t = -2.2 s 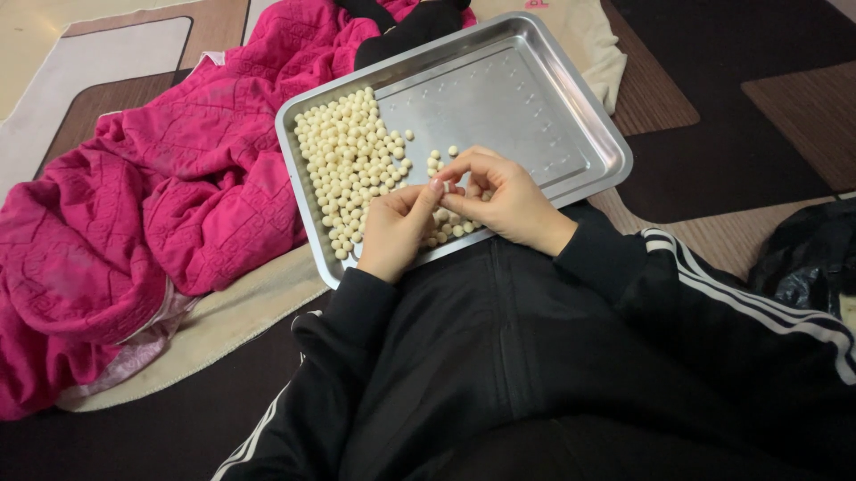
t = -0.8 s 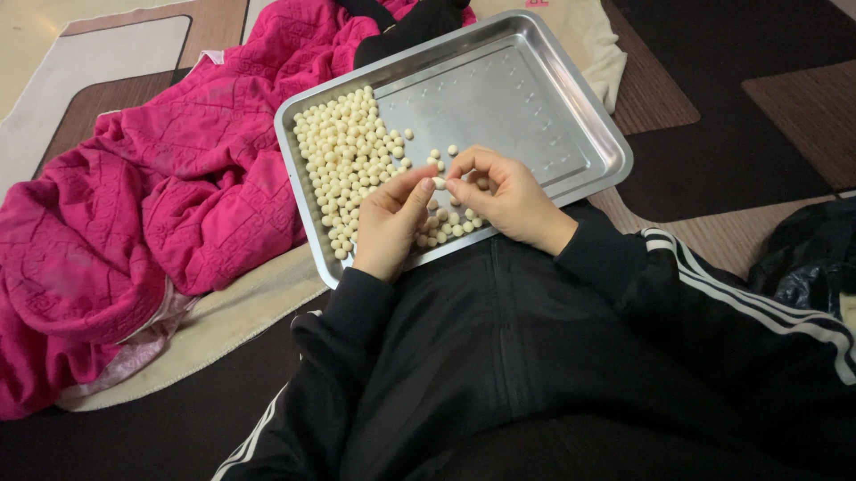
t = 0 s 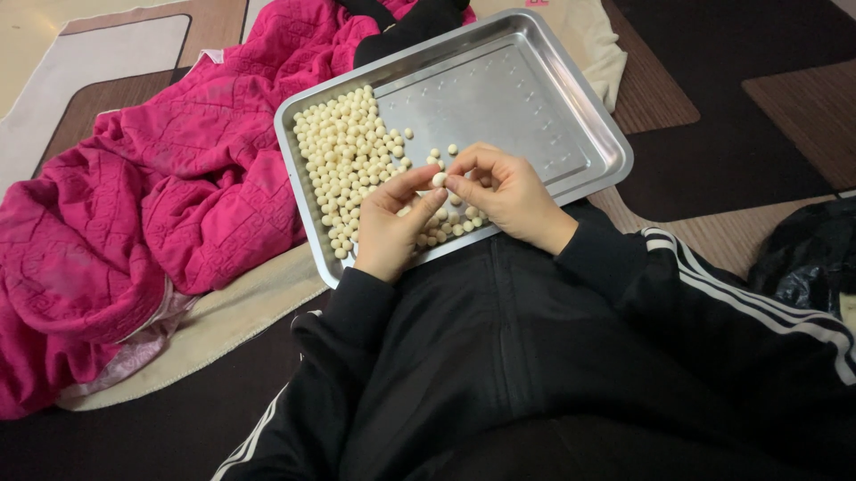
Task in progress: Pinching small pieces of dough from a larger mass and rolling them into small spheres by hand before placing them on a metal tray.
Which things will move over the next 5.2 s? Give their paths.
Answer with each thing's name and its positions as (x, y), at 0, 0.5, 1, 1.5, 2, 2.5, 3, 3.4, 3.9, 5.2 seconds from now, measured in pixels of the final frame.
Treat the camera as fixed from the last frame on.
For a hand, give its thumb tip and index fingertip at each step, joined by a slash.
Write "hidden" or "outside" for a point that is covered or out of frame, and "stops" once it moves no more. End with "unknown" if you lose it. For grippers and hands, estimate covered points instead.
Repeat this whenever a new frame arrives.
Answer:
small dough ball: (440, 179) (442, 179) (442, 180) (430, 177) (443, 182) (442, 182) (439, 180) (442, 181) (462, 208) hidden
larger lump of dough: (404, 211) hidden hidden hidden hidden hidden hidden (405, 212) (415, 212) (447, 180)
left hand: (445, 199)/(434, 172) (439, 193)/(440, 183) (440, 187)/(451, 189) (436, 185)/(443, 190) (440, 191)/(445, 183) (444, 195)/(441, 187) (441, 193)/(439, 182) (436, 198)/(436, 176) (403, 180)/(409, 147) (450, 202)/(440, 166)
right hand: (448, 186)/(446, 183) (450, 187)/(452, 175) (447, 191)/(451, 180) (453, 179)/(443, 163) (454, 174)/(441, 170) (452, 185)/(434, 172) (454, 181)/(436, 165) (447, 181)/(438, 169) (467, 175)/(443, 168) (450, 176)/(448, 179)

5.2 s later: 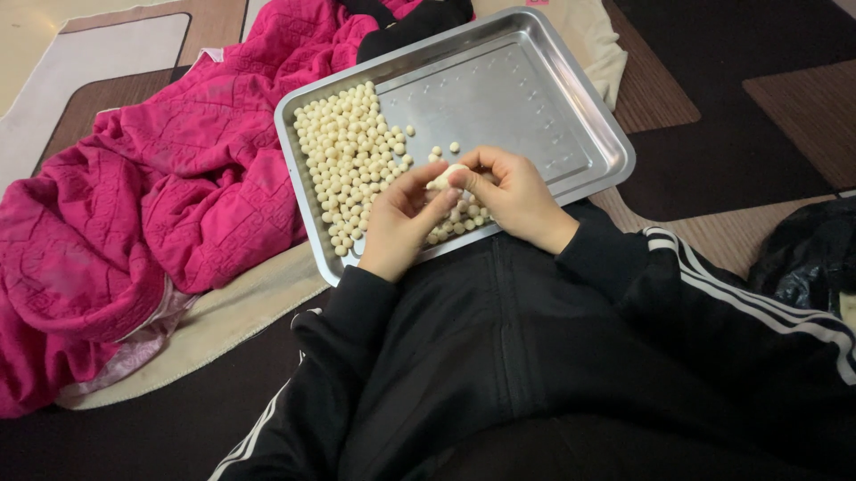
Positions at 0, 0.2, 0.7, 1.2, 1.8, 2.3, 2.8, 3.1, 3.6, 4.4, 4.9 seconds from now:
larger lump of dough: (448, 178) (447, 182) (435, 175) (438, 184) (435, 203) (418, 218) (407, 204) (403, 204) stops
small dough piece: hidden hidden hidden hidden (469, 141) (452, 163) (447, 175) (443, 172) stops
left hand: (451, 200)/(440, 164) (445, 192)/(440, 174) (431, 183)/(434, 161) (448, 188)/(453, 185) (458, 206)/(462, 201) (417, 199)/(436, 177) (444, 187)/(444, 187) (438, 181)/(440, 173) (437, 188)/(429, 178) (423, 178)/(425, 168) (436, 180)/(434, 174)
right hand: (451, 173)/(449, 177) (458, 164)/(458, 184) (449, 179)/(443, 178) (451, 178)/(448, 179) (472, 149)/(469, 148) (453, 170)/(462, 157) (455, 186)/(446, 163) (454, 183)/(448, 167) (449, 191)/(445, 170) (446, 190)/(441, 174) (452, 182)/(446, 175)

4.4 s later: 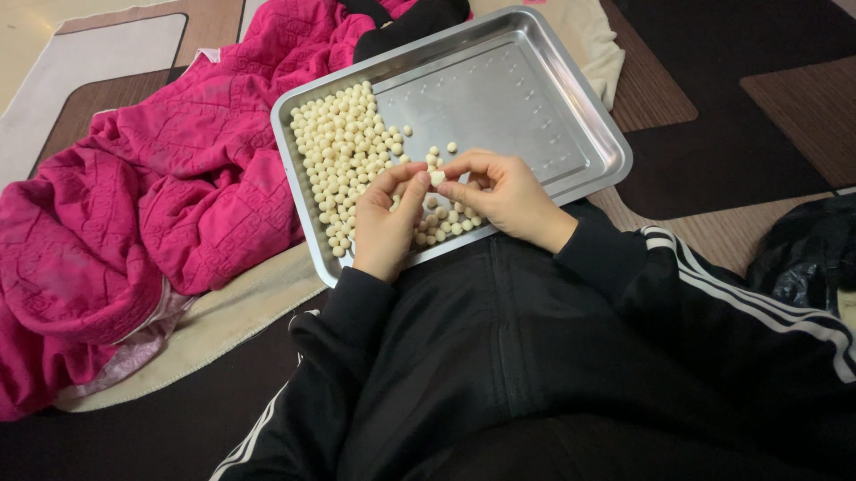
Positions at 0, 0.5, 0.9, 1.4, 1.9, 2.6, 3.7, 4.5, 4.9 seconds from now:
small dough piece: (437, 178) (438, 175) (437, 177) (435, 181) (436, 175) (438, 176) (419, 170) (440, 176) (437, 175)
left hand: (422, 177)/(423, 167) (435, 179)/(433, 173) (431, 182)/(428, 173) (419, 178)/(416, 163) (442, 190)/(428, 165) (437, 185)/(439, 176) (424, 178)/(440, 182) (432, 186)/(443, 178) (432, 183)/(437, 182)
right hand: (445, 190)/(439, 173) (450, 181)/(445, 175) (450, 179)/(442, 172) (442, 189)/(436, 176) (452, 177)/(444, 173) (448, 187)/(447, 177) (444, 186)/(436, 178) (450, 171)/(434, 163) (450, 176)/(435, 163)

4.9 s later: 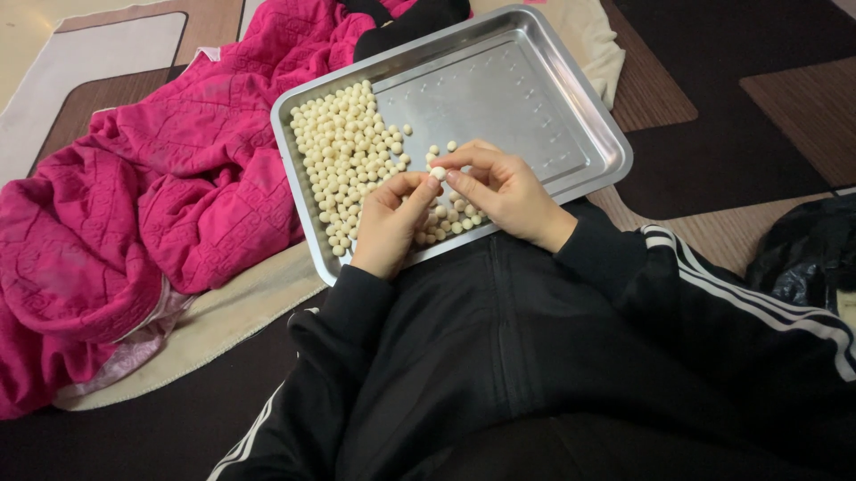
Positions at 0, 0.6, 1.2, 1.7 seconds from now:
right hand: (450, 175)/(435, 162) (444, 174)/(435, 157) (444, 187)/(434, 164) (440, 196)/(433, 162)

